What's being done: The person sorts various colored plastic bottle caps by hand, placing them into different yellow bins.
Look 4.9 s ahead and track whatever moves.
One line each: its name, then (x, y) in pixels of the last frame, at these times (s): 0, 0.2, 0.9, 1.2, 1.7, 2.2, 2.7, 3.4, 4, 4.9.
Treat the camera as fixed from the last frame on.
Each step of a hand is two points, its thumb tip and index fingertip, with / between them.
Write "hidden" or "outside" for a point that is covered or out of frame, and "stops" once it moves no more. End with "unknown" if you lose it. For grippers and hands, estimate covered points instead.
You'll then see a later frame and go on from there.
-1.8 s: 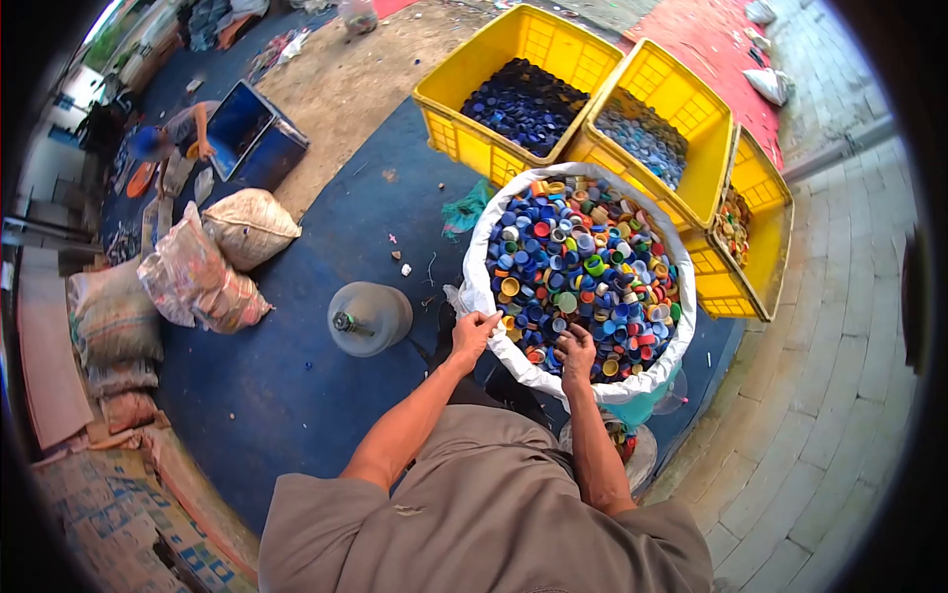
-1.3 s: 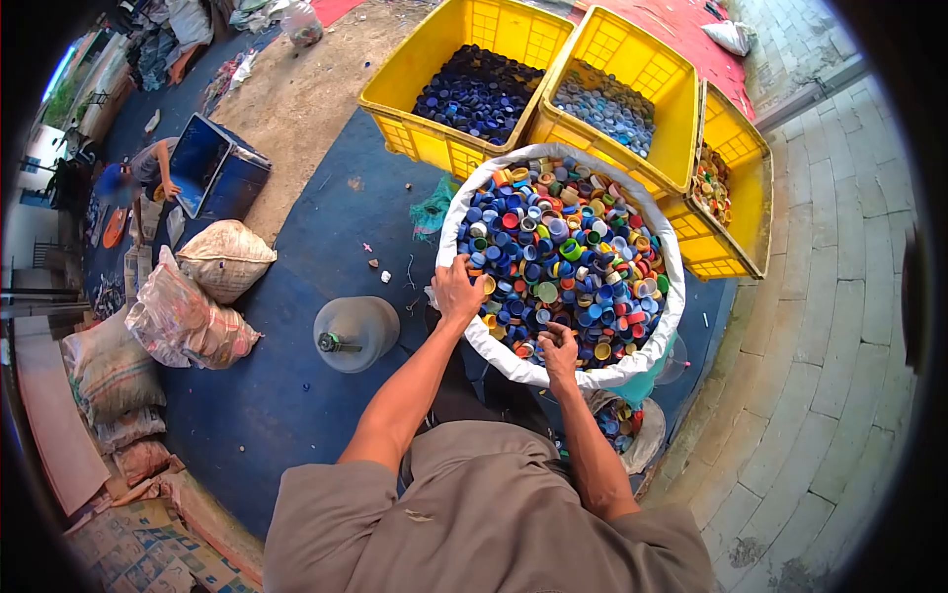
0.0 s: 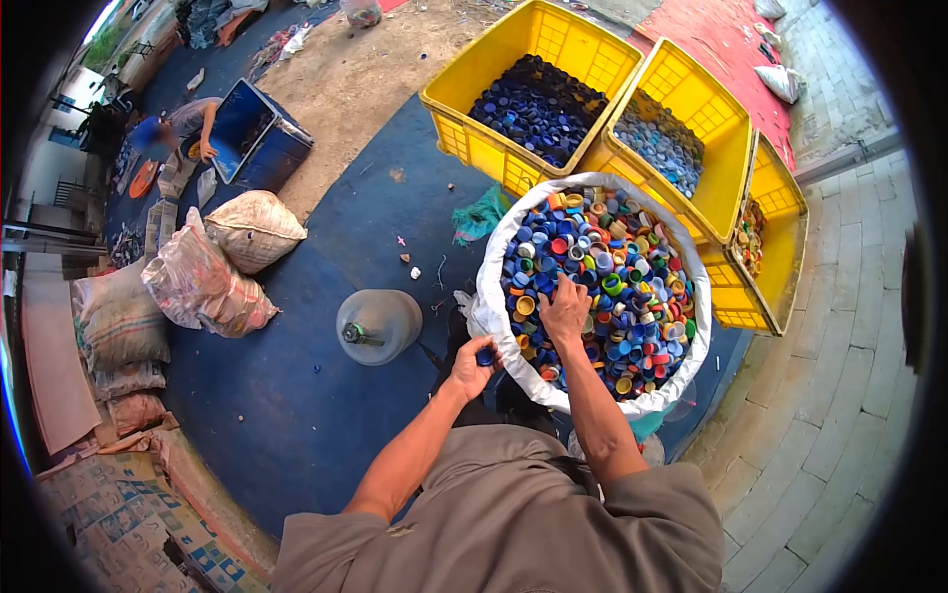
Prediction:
bunch of dark blue bottle caps: (484, 356) (477, 355) hidden hidden hidden (492, 339) (455, 306) (456, 300) (458, 287) (495, 284)
bunch of dark blue bottle caps: hidden hidden (575, 333) (581, 360) (577, 354) (551, 280) (546, 270) (553, 280) (555, 273) (558, 292)
left hand: (488, 335)/(490, 340) (480, 332)/(482, 339) (536, 293)/(539, 277) (536, 287)/(545, 278) (546, 291)/(544, 282) (492, 332)/(499, 328) (459, 306)/(465, 304) (466, 291)/(471, 292) (459, 266)/(472, 272) (490, 262)/(509, 266)
right hand: (545, 298)/(562, 274) (540, 295)/(557, 274) (590, 333)/(581, 320) (597, 348)/(586, 338) (582, 331)/(578, 327) (550, 289)/(557, 268) (543, 280)/(552, 260) (547, 286)/(565, 265) (544, 273)/(569, 259) (579, 290)/(568, 269)

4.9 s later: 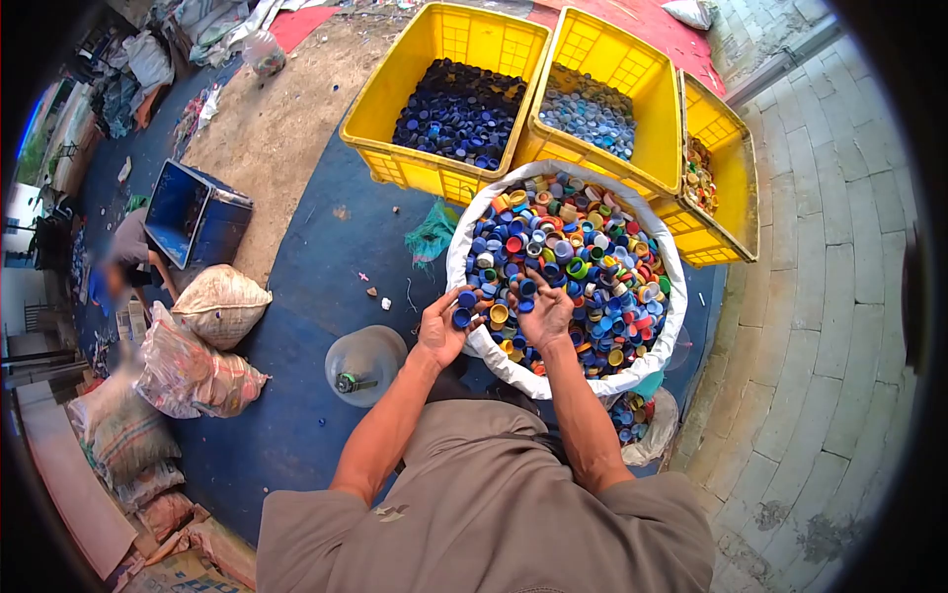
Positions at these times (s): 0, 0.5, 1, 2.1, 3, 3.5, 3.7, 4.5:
bunch of dark blue bottle caps: (526, 296) (509, 319) hidden hidden hidden hidden hidden hidden
bunch of light blue bottle caps: hidden hidden hidden hidden (538, 323) (523, 372) (524, 375) hidden
left hand: (452, 289)/(472, 287) (459, 293)/(473, 296) (412, 161)/(444, 162) (541, 293)/(532, 271) (536, 321)/(537, 307) (526, 350)/(527, 353) (533, 351)/(531, 355) (622, 325)/(639, 318)
right hand: (546, 289)/(529, 271) (520, 315)/(509, 303) (570, 208)/(555, 191) (606, 397)/(607, 387) (610, 361)/(624, 348) (605, 335)/(628, 315) (604, 334)/(625, 314) (651, 382)/(647, 376)

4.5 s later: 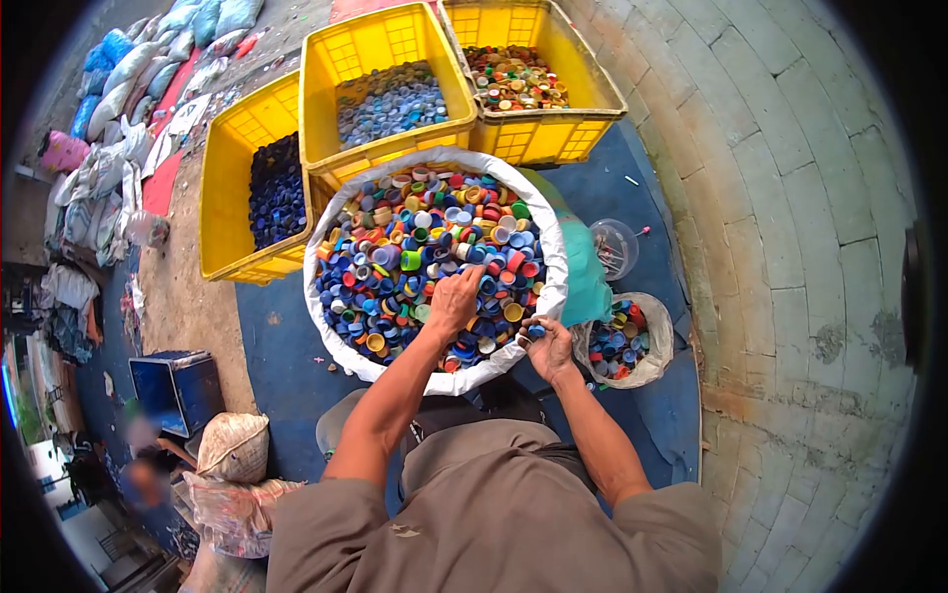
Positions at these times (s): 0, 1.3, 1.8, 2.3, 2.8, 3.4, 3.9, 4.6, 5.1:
bunch of light blue bottle caps: hidden (428, 353) (399, 350) (392, 328) (391, 253) hidden hidden hidden hidden
bunch of light blue bottle caps: (535, 332) hidden (477, 255) (448, 292) (424, 247) hidden hidden hidden hidden
bunch of dark blue bottle caps: hidden hidden hidden hidden hidden hidden hidden (414, 296) (466, 331)
left hand: (472, 287)/(483, 269) (414, 344)/(432, 332) (384, 338)/(402, 330) (367, 318)/(391, 311) (364, 238)/(387, 234) (338, 302)/(349, 302) (358, 365)/(366, 365) (373, 331)/(367, 330) (394, 286)/(369, 281)
right hand: (545, 321)/(537, 317) (486, 270)/(486, 247) (477, 262)/(487, 238) (460, 282)/(441, 277) (446, 230)/(435, 229) (436, 270)/(440, 250) (395, 296)/(397, 265) (421, 289)/(412, 279) (479, 313)/(464, 307)

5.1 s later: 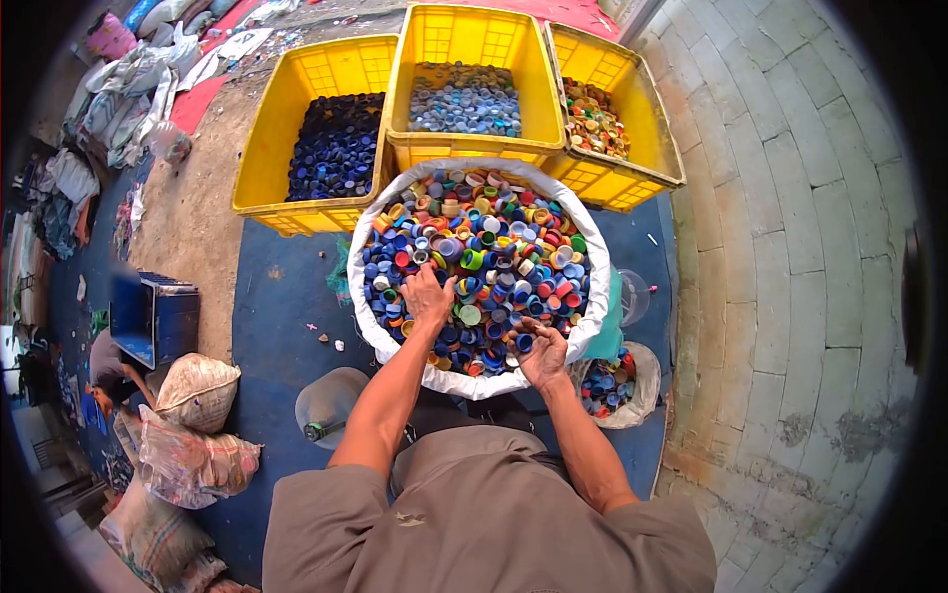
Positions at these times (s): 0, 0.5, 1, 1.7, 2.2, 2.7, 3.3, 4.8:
bunch of dark blue bottle caps: (523, 342) (510, 345) (445, 304) hidden hidden (476, 338) (403, 327) hidden
bunch of dark blue bottle caps: hidden (426, 276) (383, 350) hidden hidden hidden (368, 331) hidden
left hand: (454, 281)/(430, 268) (438, 275)/(431, 266) (372, 329)/(379, 329) (401, 327)/(394, 325) (420, 303)/(424, 271) (408, 286)/(422, 293) (351, 310)/(368, 308) (444, 269)/(436, 235)
right hand: (541, 329)/(526, 320) (519, 327)/(511, 327) (446, 312)/(449, 297) (447, 305)/(445, 273) (478, 328)/(483, 310) (483, 318)/(469, 309) (412, 319)/(401, 318) (505, 345)/(504, 335)

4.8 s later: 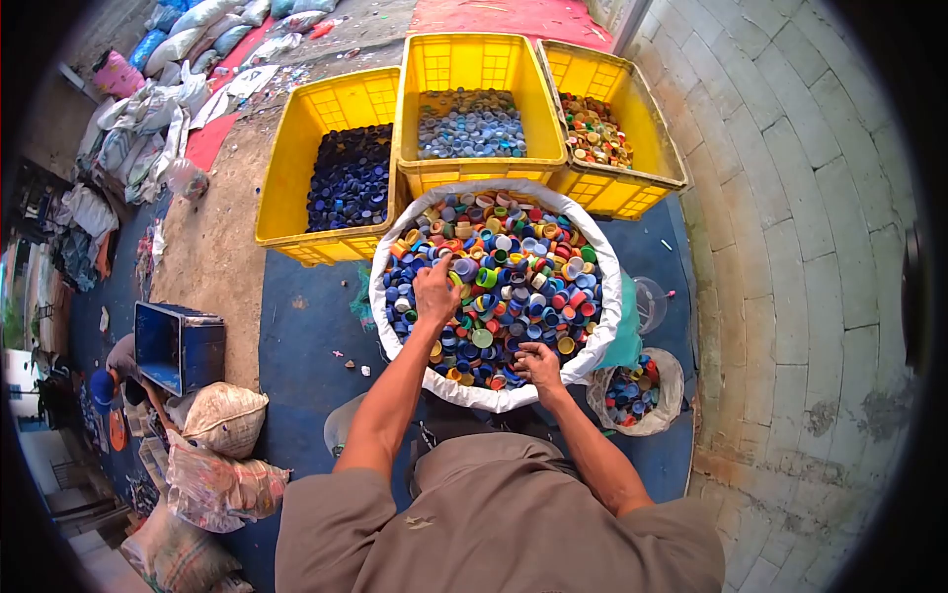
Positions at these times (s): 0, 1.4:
left hand: (460, 287)/(450, 255) (373, 378)/(381, 377)
right hand: (523, 355)/(521, 346) (430, 272)/(430, 248)

